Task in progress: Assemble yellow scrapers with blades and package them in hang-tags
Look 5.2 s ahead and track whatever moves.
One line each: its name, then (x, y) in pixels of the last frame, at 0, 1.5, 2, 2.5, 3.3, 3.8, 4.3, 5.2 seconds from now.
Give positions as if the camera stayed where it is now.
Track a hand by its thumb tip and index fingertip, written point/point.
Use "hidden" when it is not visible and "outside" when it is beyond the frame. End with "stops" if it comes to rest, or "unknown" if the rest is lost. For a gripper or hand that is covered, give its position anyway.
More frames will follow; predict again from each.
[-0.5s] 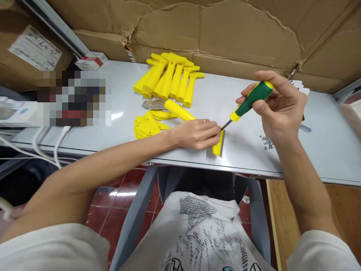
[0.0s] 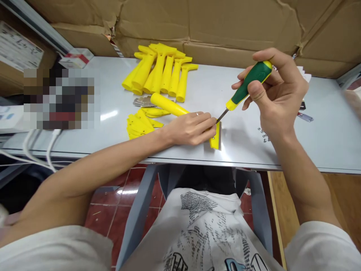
assembled yellow scraper: (185, 114) (203, 78) hidden hidden hidden hidden hidden (247, 39)
green and yellow screwdriver: (243, 92) (237, 112) stops
cardboard hang-tag: hidden hidden (289, 90) (282, 71) (265, 68) (242, 81) (272, 61) (252, 67)
left hand: (212, 126)/(209, 129) (209, 91)/(222, 82) outside outside outside outside outside (234, 37)/(242, 30)
right hand: (250, 83)/(255, 58) (248, 97)/(251, 79) (285, 109)/(277, 85) (298, 63)/(289, 43) (302, 43)/(276, 45) (255, 73)/(256, 62) (280, 56)/(279, 52) (252, 76)/(287, 26)

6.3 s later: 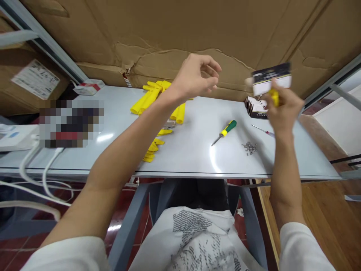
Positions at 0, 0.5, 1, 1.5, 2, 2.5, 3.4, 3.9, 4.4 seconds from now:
bunch of flat yellow plastic plates: (156, 145) (156, 145) (156, 145) (155, 143) (164, 144) (164, 143) (166, 141) (156, 141) (156, 141)

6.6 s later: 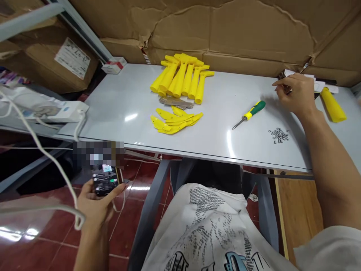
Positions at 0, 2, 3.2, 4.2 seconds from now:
smartphone with white cable: (103, 170) (74, 112) (91, 113) hidden
left hand: (124, 185)/(104, 177) (110, 144)/(55, 92) (94, 114)/(88, 104) unknown
right hand: (278, 88)/(271, 87) (279, 86)/(268, 87) (277, 88)/(269, 87) (172, 131)/(182, 106)

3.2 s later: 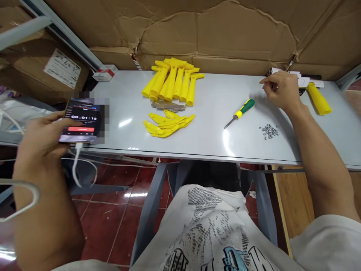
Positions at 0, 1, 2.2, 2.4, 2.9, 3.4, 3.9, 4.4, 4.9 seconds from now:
bunch of flat yellow plastic plates: (168, 124) (163, 124) (166, 133) (165, 133) (167, 130) (189, 115) (298, 96) (303, 106) (292, 108)
smartphone with white cable: (83, 121) hidden (92, 112) stops
right hand: (266, 85)/(258, 85) (165, 134)/(174, 109) (165, 140)/(171, 121) (165, 136)/(172, 125) (170, 129)/(174, 125) (205, 112)/(202, 109) (299, 106)/(301, 94) (317, 101)/(314, 101) (304, 103)/(304, 95)

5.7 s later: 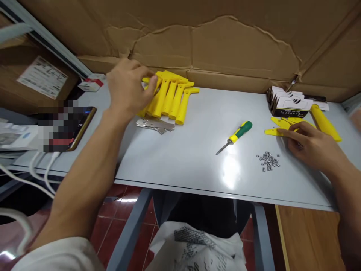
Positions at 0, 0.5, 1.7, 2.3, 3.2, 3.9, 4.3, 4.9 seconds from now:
green and yellow screwdriver: (234, 138) (234, 138) (264, 103) (256, 110) (246, 118) (251, 121) stops
bunch of flat yellow plastic plates: (286, 126) (282, 126) (297, 134) stops
yellow scraper handle: (184, 105) (184, 105) (185, 101) (211, 122) (203, 136) stops
metal scraper blade: hidden hidden hidden hidden hidden (160, 119) (185, 102) (221, 133)
left hand: (156, 75)/(153, 78) (173, 93)/(174, 99) (194, 118)/(189, 113) (196, 132)/(200, 124) (173, 116)/(168, 115) (167, 117)/(165, 117) (187, 96)/(174, 100) (204, 129)/(207, 130)
right hand: (287, 137)/(279, 129) (287, 137)/(278, 131) (276, 105)/(284, 92) unknown

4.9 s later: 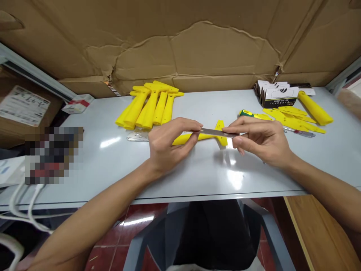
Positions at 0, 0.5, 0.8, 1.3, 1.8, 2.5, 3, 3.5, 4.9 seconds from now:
yellow scraper handle: (203, 136) (203, 136) (203, 136) (206, 131) (205, 134) (198, 134) (199, 136) (164, 105) (194, 133)
metal scraper blade: (215, 132) (216, 132) (222, 124) (232, 123) (233, 123) (221, 125) (222, 128) (189, 85) (217, 127)
left hand: (198, 131)/(201, 132) (208, 132)/(203, 128) (204, 128)/(204, 115) (205, 135)/(208, 126) (201, 137)/(216, 126) (192, 137)/(219, 125) (195, 141)/(221, 126) (170, 112)/(184, 90) (195, 137)/(212, 126)
right hand: (229, 142)/(223, 132) (231, 135)/(225, 130) (231, 130)/(231, 129) (229, 138)/(230, 116) (226, 138)/(232, 133) (256, 107)/(255, 110) (241, 130)/(239, 130) (229, 142)/(226, 144) (283, 116)/(285, 110)

